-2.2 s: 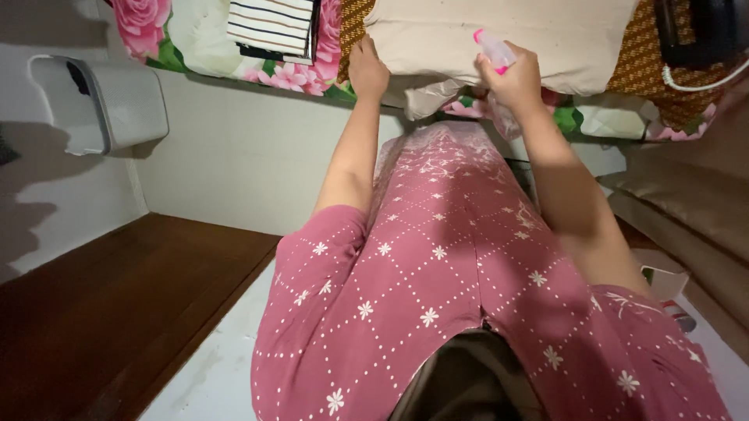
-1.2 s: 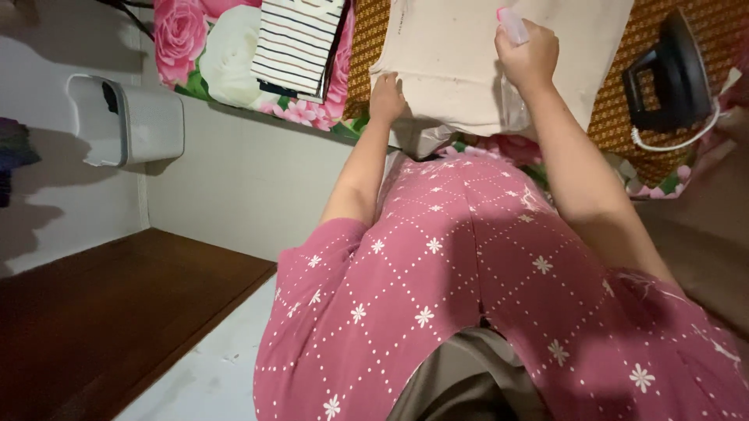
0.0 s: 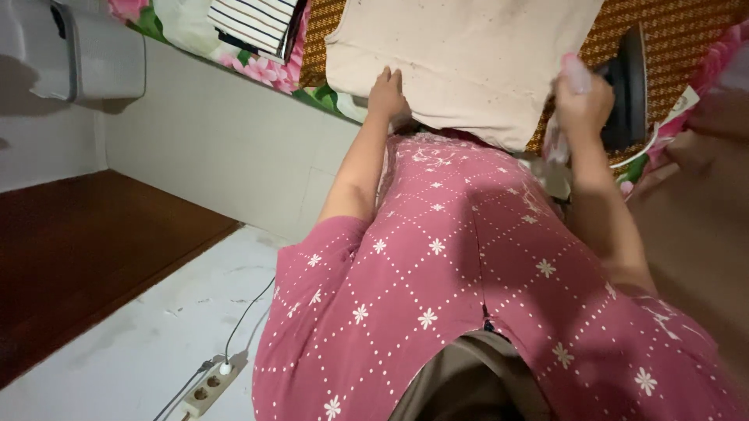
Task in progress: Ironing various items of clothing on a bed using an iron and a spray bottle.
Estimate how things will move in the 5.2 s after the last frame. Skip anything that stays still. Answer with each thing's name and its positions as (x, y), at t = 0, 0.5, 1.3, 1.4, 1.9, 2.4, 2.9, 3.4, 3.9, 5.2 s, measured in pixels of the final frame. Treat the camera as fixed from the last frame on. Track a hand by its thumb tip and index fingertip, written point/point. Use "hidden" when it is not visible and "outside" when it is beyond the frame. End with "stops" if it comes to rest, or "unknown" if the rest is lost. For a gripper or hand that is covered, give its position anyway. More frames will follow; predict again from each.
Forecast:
clear spray bottle with pink nozzle: (564, 111) (537, 78) (675, 4) (674, 6) (667, 13) (665, 15) hidden hidden hidden hidden
left hand: (401, 96)/(397, 66) (399, 93)/(395, 67) (393, 99)/(388, 73) (392, 99)/(388, 73) (392, 98)/(389, 75) (393, 94)/(389, 73) (393, 97)/(390, 77) (390, 97)/(387, 76) (382, 91)/(380, 70) (383, 92)/(383, 70)
right hand: (562, 78)/(570, 76) (536, 60)/(544, 47) outside outside outside (565, 90)/(575, 79) (558, 113)/(572, 96) (526, 103)/(522, 101) (524, 148)/(532, 154) (547, 92)/(561, 95)

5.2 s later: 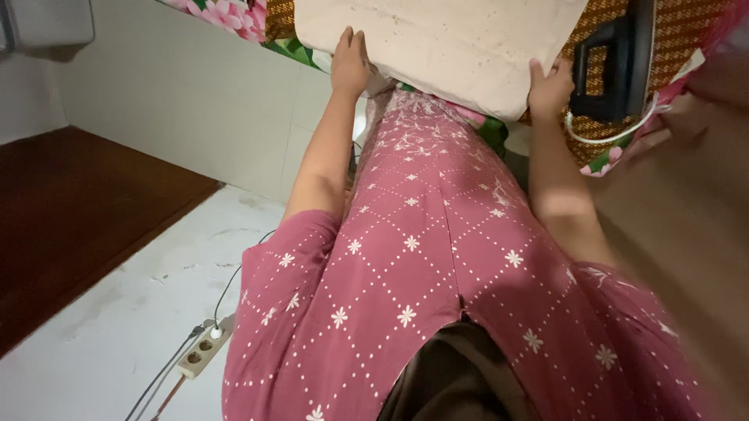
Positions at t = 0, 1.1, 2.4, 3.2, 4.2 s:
dark electric iron with white cord: (613, 64) (591, 52) (403, 36) (389, 42) (414, 60)
left hand: (359, 54)/(359, 27) (360, 46)/(357, 24) (344, 44)/(336, 18) (343, 34)/(351, 13) (343, 32)/(351, 18)
right hand: (537, 60)/(551, 65) (612, 50)/(640, 41) (416, 42)/(435, 30) (399, 54)/(414, 34) (418, 59)/(438, 48)

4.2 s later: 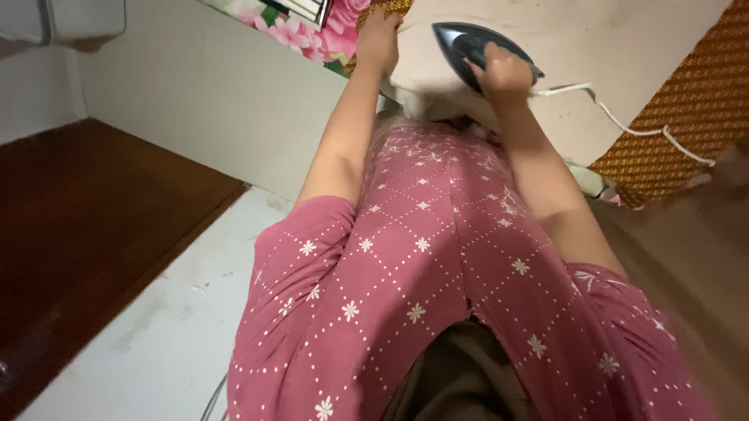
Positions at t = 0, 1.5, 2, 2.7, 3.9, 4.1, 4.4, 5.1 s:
dark electric iron with white cord: (485, 58) (479, 64) (536, 77) (550, 72) outside (520, 8) (492, 71) (572, 33)
left hand: (390, 33)/(399, 19) (400, 37)/(401, 6) (408, 50)/(413, 19) (411, 59)/(410, 25) (414, 63)/(412, 42) (413, 60)/(407, 46) (413, 55)/(411, 21) (414, 64)/(417, 23)
right hand: (465, 63)/(486, 53) (461, 74)/(481, 66) (521, 80)/(547, 79) (534, 75)/(561, 74) outside (508, 1)/outside (478, 74)/(499, 70) (570, 20)/(600, 32)

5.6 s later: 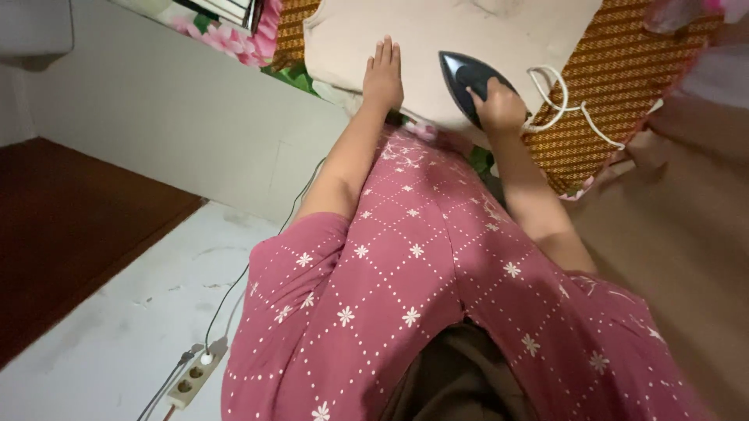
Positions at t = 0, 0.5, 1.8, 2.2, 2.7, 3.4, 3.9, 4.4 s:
dark electric iron with white cord: (480, 90) (536, 80) (519, 17) (497, 52) (519, 64) (499, 65) stops
cream shirt: (445, 44) (445, 44) (445, 44) (445, 44) (445, 44) (445, 44) (428, 9) (430, 19)
left hand: (392, 79)/(393, 40) (410, 82)/(395, 32) (408, 98)/(407, 31) (411, 97)/(406, 30) (407, 90)/(407, 26) (417, 102)/(401, 24) (413, 107)/(400, 29) (414, 109)/(401, 33)
right hand: (469, 88)/(491, 91) (546, 67)/(567, 78) outside (520, 33)/(531, 39) (543, 48)/(549, 59) outside/(583, 3) outside outside

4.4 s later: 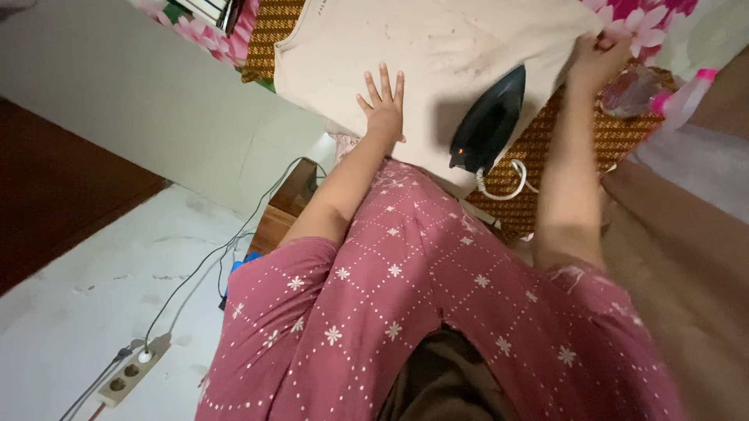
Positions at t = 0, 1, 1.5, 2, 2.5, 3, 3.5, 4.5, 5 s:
dark electric iron with white cord: (489, 123) (509, 85) (491, 99) (497, 101) (511, 115) (468, 132) (484, 107) (438, 93) (448, 125)
cream shirt: (431, 68) (463, 113) stops
left hand: (402, 142)/(398, 70) (410, 144)/(406, 71) (408, 140)/(406, 70) (405, 136)/(404, 71) (401, 132)/(403, 66) (405, 134)/(403, 64) (402, 128)/(399, 65) (375, 107)/(357, 57) (363, 103)/(352, 58)
right hand: (588, 38)/(600, 38) (535, 55)/(547, 44) (514, 79)/(521, 67) (523, 80)/(533, 68) (540, 94)/(554, 84) (485, 115)/(494, 102) (502, 87)/(513, 74) (431, 78)/(433, 62) (430, 129)/(427, 114)

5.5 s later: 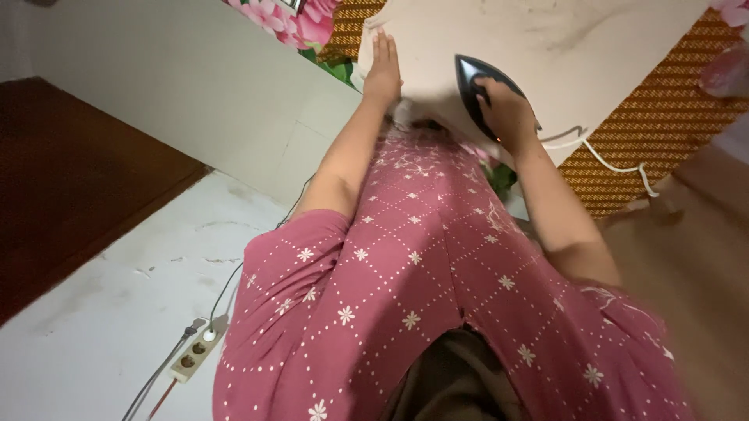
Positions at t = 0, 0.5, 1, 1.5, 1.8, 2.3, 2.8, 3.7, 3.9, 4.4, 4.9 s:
dark electric iron with white cord: (491, 98) (475, 37) (464, 55) (525, 106) (536, 108) (500, 65) (472, 77) (549, 104) (515, 107) (535, 46) (516, 68)
left hand: (399, 81)/(388, 33) (386, 73)/(395, 38) (405, 86)/(401, 34) (406, 83)/(402, 30) (408, 84)/(404, 29) (407, 93)/(403, 24) (400, 93)/(399, 22) (410, 89)/(390, 27) (413, 88)/(395, 24) (411, 100)/(402, 28) (406, 100)/(406, 28)
right hand: (478, 95)/(479, 80) (471, 8)/outside (457, 41)/(464, 24) (543, 91)/(555, 81) (561, 91)/(574, 83) (511, 45)/(521, 30) (468, 62)/(472, 49) (574, 87)/(590, 76) (535, 88)/(547, 77) (561, 16)/(574, 5) (534, 44)/(546, 31)

